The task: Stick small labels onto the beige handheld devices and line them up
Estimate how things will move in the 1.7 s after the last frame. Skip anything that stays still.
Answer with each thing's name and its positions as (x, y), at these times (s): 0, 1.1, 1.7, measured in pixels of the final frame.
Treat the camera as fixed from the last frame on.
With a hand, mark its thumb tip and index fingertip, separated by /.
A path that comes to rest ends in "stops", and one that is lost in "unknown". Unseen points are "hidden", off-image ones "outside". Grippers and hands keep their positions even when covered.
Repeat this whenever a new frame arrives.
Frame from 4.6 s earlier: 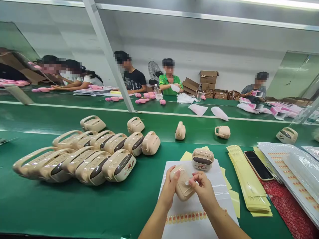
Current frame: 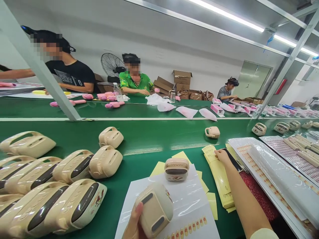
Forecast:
beige handheld device: (154, 210) (157, 203) (157, 207)
left hand: (141, 200)/(146, 194) (150, 195)/(146, 190) (158, 221)/(155, 190)
right hand: (213, 149)/(214, 150) (168, 195)/(169, 200) (185, 195)/(179, 198)

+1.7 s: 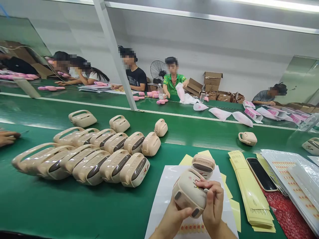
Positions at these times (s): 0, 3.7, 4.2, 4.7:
beige handheld device: (190, 193) (165, 149) stops
beige handheld device: hidden (179, 193) (189, 191) (188, 193)
left hand: (187, 205)/(184, 178) (168, 182)/(177, 180) (181, 178)/(179, 175) (183, 179)/(179, 176)
right hand: (211, 192)/(206, 193) (235, 155)/(236, 153) (205, 178)/(205, 183) (195, 188)/(197, 194)

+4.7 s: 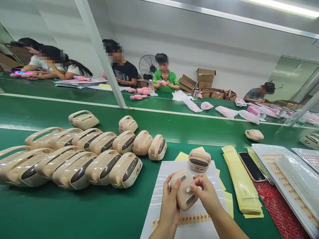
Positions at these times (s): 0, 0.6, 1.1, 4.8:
beige handheld device: (183, 189) (181, 189) (186, 190) (172, 148)
left hand: (177, 176)/(173, 174) (180, 179)/(172, 175) (168, 183)/(179, 175) unknown
right hand: (189, 184)/(191, 190) (191, 183)/(190, 188) (205, 182)/(198, 185) (232, 150)/(233, 150)

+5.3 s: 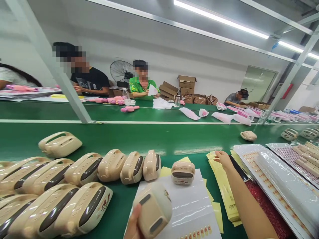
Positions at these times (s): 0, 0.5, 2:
beige handheld device: (153, 209) (164, 202) (136, 222)
left hand: (142, 203)/(147, 194) (151, 196)/(151, 189) (126, 215)/(129, 216)
right hand: (213, 150)/(212, 153) (171, 195)/(172, 201) (174, 212)/(169, 218)

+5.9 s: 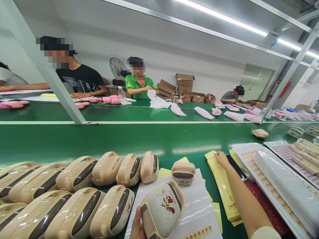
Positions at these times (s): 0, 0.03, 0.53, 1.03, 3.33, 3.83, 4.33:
beige handheld device: (162, 209) (162, 209) (160, 212) (159, 204) (153, 233) (138, 208) (145, 201)
right hand: (213, 154)/(215, 153) (213, 154)/(215, 153) (212, 152)/(213, 151) (172, 188)/(174, 194) (151, 203)/(149, 207) (136, 211)/(127, 205) (219, 169)/(217, 168)

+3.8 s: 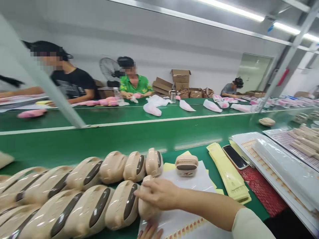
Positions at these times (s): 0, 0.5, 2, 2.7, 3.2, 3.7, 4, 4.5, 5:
beige handheld device: (148, 198) (155, 189) stops
yellow label sheet: (227, 171) (227, 172) (227, 153) (211, 162) (212, 149) (241, 149) (250, 167) (238, 167) (242, 170)
right hand: (146, 202)/(137, 197) (221, 159)/(220, 158) (222, 158)/(218, 156) (212, 161)/(213, 160) (214, 147)/(215, 146) (244, 148)/(243, 149) (253, 165)/(249, 165) (236, 162)/(237, 163) (239, 167)/(239, 166)

